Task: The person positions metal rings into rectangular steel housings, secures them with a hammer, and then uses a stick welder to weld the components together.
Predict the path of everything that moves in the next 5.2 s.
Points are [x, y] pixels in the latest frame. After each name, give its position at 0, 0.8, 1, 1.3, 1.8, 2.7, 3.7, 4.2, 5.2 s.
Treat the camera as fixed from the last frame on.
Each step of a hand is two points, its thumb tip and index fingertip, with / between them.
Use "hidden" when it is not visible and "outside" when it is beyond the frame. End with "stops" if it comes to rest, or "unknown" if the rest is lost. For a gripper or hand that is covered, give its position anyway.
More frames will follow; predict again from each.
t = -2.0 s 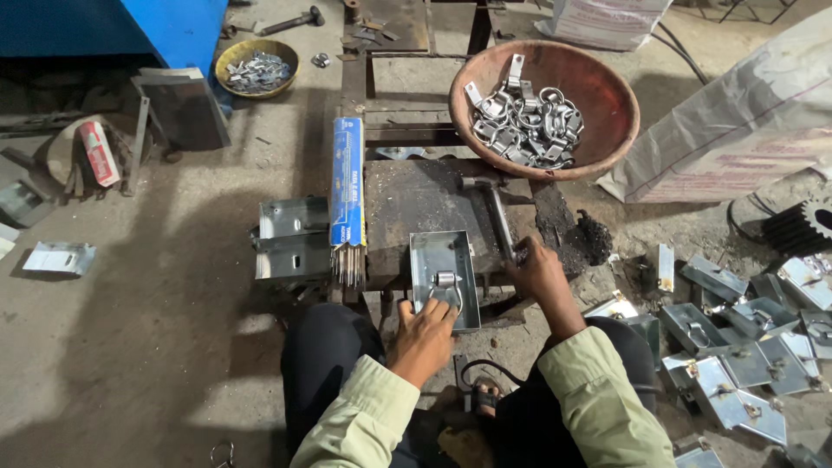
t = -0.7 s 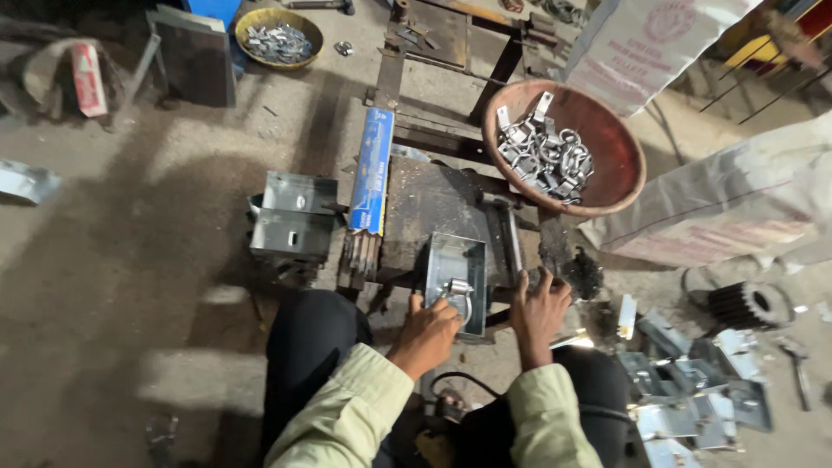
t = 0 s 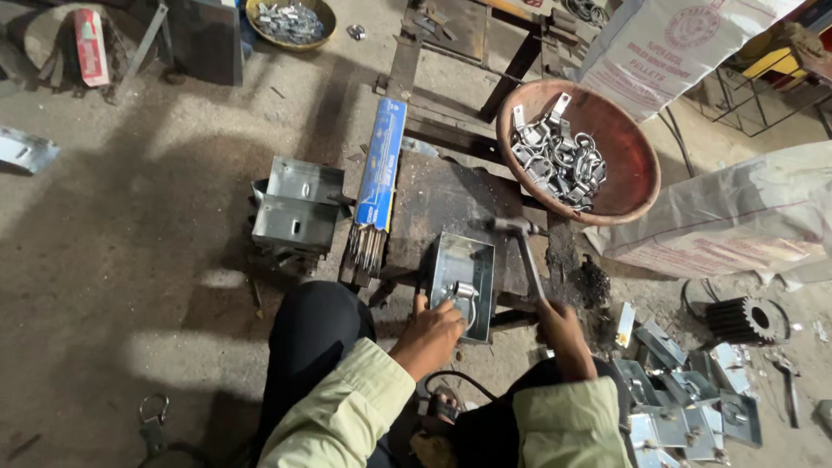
ball-peen hammer: [529, 263] [488, 319] [526, 291] [518, 299] [502, 271] [517, 260] stops
rectangular steel housing: [462, 285] [450, 281] [452, 279] [474, 222] [452, 214] [463, 221] [451, 226] stops
red and black welding electrode holder: hidden hidden hidden hidden hidden hidden [735, 427] [645, 336] [539, 330]
left hand: [447, 331]/[459, 333] [448, 338]/[455, 324] [452, 337]/[447, 330] [472, 212]/[458, 217] [466, 173]/[448, 186] [427, 229]/[428, 224] [451, 212]/[456, 199] [453, 215]/[452, 211] [447, 211]/[447, 205]
right hand: [540, 300]/[531, 306] [481, 342]/[495, 314] [513, 322]/[530, 292] [502, 322]/[521, 295] [494, 299]/[509, 264] [644, 340]/[633, 342] [706, 422]/[699, 407] [595, 359]/[660, 346] [494, 354]/[547, 333]

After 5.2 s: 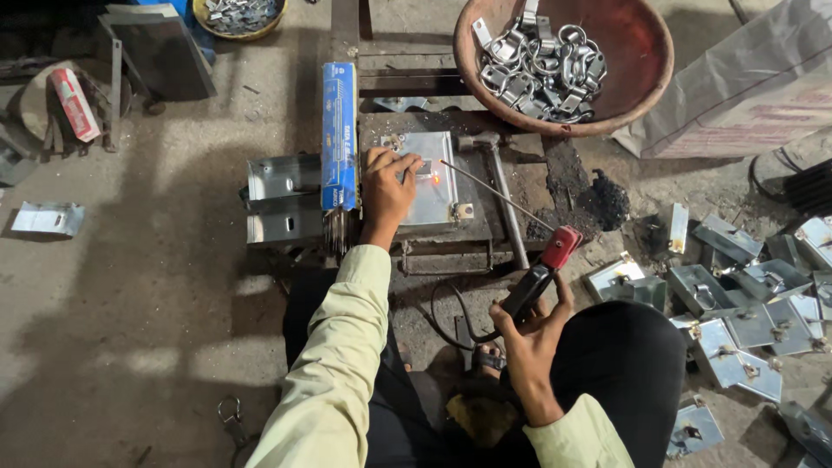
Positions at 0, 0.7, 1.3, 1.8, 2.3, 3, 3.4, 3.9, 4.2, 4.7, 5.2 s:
rectangular steel housing: [426, 179] [425, 177] [427, 177] [426, 178] [425, 177] [426, 179] [426, 179] [429, 173] [432, 175] [469, 222] [434, 217]
metal ring with bracket: hidden hidden hidden hidden hidden hidden hidden hidden [440, 164] [472, 203] [429, 233]
red and black welding electrode holder: [542, 273] [533, 269] [535, 266] [532, 264] [535, 265] [554, 268] [735, 371] hidden hidden hidden hidden
left hand: [417, 163]/[416, 157] [416, 163]/[415, 155] [412, 160]/[413, 154] [410, 165]/[414, 157] [411, 164]/[415, 153] [410, 166]/[417, 158] [418, 167]/[414, 154] [462, 210]/[388, 193] [384, 174]/[405, 173] [407, 250]/[479, 257] [385, 255]/[456, 263]
right hand: [496, 310]/[553, 274] [491, 308]/[544, 271] [491, 307]/[542, 272] [487, 307]/[541, 270] [492, 307]/[546, 270] [503, 303]/[566, 270] [776, 402]/[757, 357] [663, 373]/[666, 368] [696, 364]/[698, 352] [489, 193]/[519, 102] [740, 380]/[710, 385]

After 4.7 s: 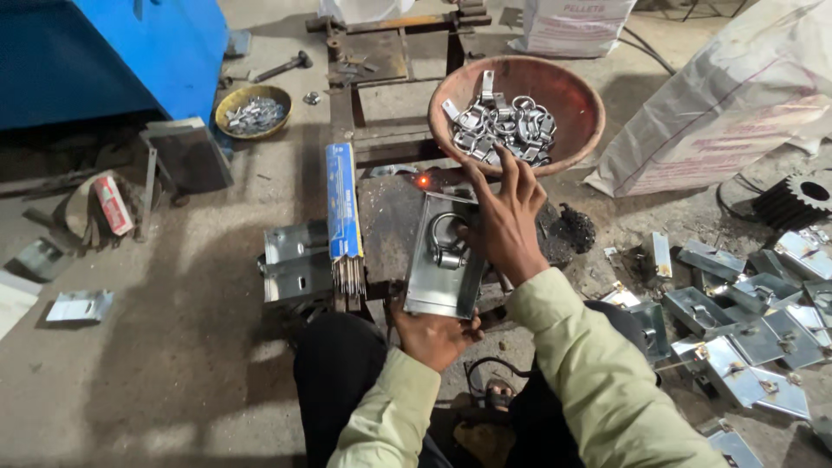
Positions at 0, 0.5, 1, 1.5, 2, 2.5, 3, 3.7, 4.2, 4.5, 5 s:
rectangular steel housing: [446, 256] [421, 257] [430, 238] [425, 228] [418, 230] stops
metal ring with bracket: [449, 242] [420, 274] hidden hidden hidden hidden hidden hidden hidden hidden hidden
red and black welding electrode holder: hidden hidden hidden [560, 260] [527, 265] [515, 273] [487, 276] [480, 276] [506, 273] [529, 274] [516, 266]
left hand: [401, 289]/[463, 289] [384, 297]/[446, 298] [413, 266]/[382, 231] [394, 273]/[369, 215] [469, 383]/[471, 360] [461, 396]/[456, 375] [459, 390]/[452, 370] stops
right hand: [460, 231]/[468, 160] [724, 377]/[701, 388] [669, 363]/[635, 367] [520, 291]/[572, 263] [495, 298]/[539, 263] [482, 303]/[525, 269] [469, 307]/[495, 273] [470, 310]/[479, 276] [477, 297]/[514, 268] [501, 310]/[541, 276] [489, 301]/[527, 264]

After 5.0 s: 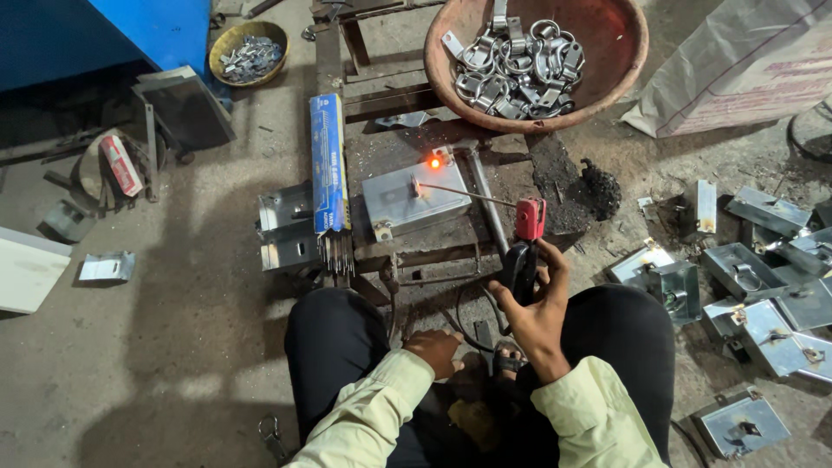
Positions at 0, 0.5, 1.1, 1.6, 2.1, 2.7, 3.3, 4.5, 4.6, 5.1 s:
red and black welding electrode holder: [525, 244] [529, 243] [534, 235] [529, 232] [602, 245] [377, 322] [366, 297] [370, 291] [369, 292] [364, 305]
left hand: [461, 367]/[458, 340] [452, 365]/[454, 341] [444, 363]/[436, 349] [444, 365]/[437, 350] [454, 355]/[449, 334] [459, 361]/[454, 338] [461, 363]/[456, 342] [463, 357]/[456, 337] [463, 357]/[456, 337] [469, 341]/[462, 323]
right hand: [493, 283]/[539, 242] [496, 282]/[542, 241] [514, 272]/[547, 230] [508, 269]/[542, 226] [599, 251]/[609, 236] [394, 365]/[382, 326] [385, 348]/[373, 302] [379, 345]/[379, 296] [378, 344]/[379, 294] [373, 349]/[373, 302]

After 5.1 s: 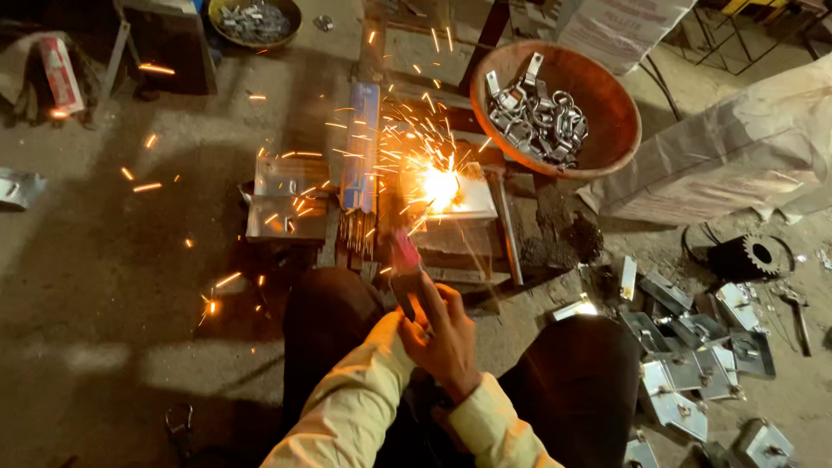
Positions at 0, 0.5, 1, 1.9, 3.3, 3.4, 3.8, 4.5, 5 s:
rectangular steel housing: [449, 198] [449, 198] [440, 196] hidden [705, 373] stops
red and black welding electrode holder: [410, 273] [743, 371] hidden hidden hidden hidden hidden hidden hidden
rectangular steel housing: [286, 220] [286, 220] [286, 220] [289, 211] [364, 187] [394, 197] [447, 242] [462, 260] [467, 261]
left hand: [444, 339]/[438, 322] [412, 232]/[395, 188] [427, 219]/[382, 172] [296, 205]/[296, 206] [343, 175]/[342, 158] [378, 182]/[379, 169] [485, 247]/[472, 213] [506, 279]/[498, 228] [495, 225]/[493, 205]
right hand: [402, 317]/[426, 271] [790, 401]/[728, 357] [630, 397]/[639, 405] [502, 365]/[506, 351] [490, 372]/[485, 354] [485, 372]/[481, 353] [491, 370]/[491, 348] [504, 134]/[517, 121] [533, 128]/[550, 97]

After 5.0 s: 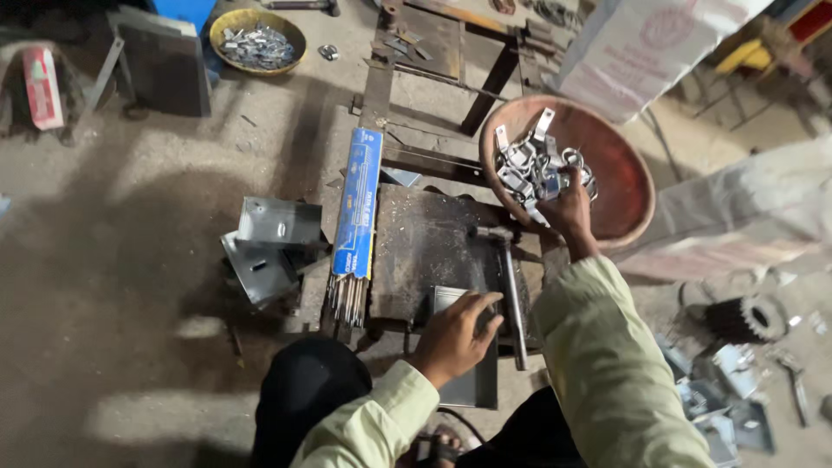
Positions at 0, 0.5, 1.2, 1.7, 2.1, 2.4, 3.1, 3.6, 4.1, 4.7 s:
ball-peen hammer: [512, 294] [512, 294] [512, 294] [512, 294] [512, 294] [500, 296] [505, 310] [505, 313] [548, 321] [516, 305]
rectangular steel housing: [465, 348] [455, 337] [455, 337] [454, 343] [452, 338] [448, 341] [395, 226] [400, 252] [407, 243] [413, 251]
metal ring with bracket: [569, 175] [526, 325] [464, 341] [465, 348] [448, 360] [446, 360] hidden hidden hidden hidden
left hand: [501, 321]/[498, 297] [512, 373]/[500, 343] [450, 355]/[452, 343] [470, 419]/[470, 389] [439, 405]/[450, 391] [450, 401]/[454, 382] [365, 213]/[374, 206] [367, 245]/[380, 244] [425, 207]/[409, 220] [427, 211]/[413, 225]
right hand: [542, 198]/[561, 167] [552, 309]/[552, 300] [465, 350]/[470, 326] [476, 350]/[471, 325] [500, 335]/[503, 313] [495, 342]/[506, 329] [498, 352]/[517, 330] [500, 340]/[496, 342] [526, 368]/[546, 331] [496, 353]/[524, 308]

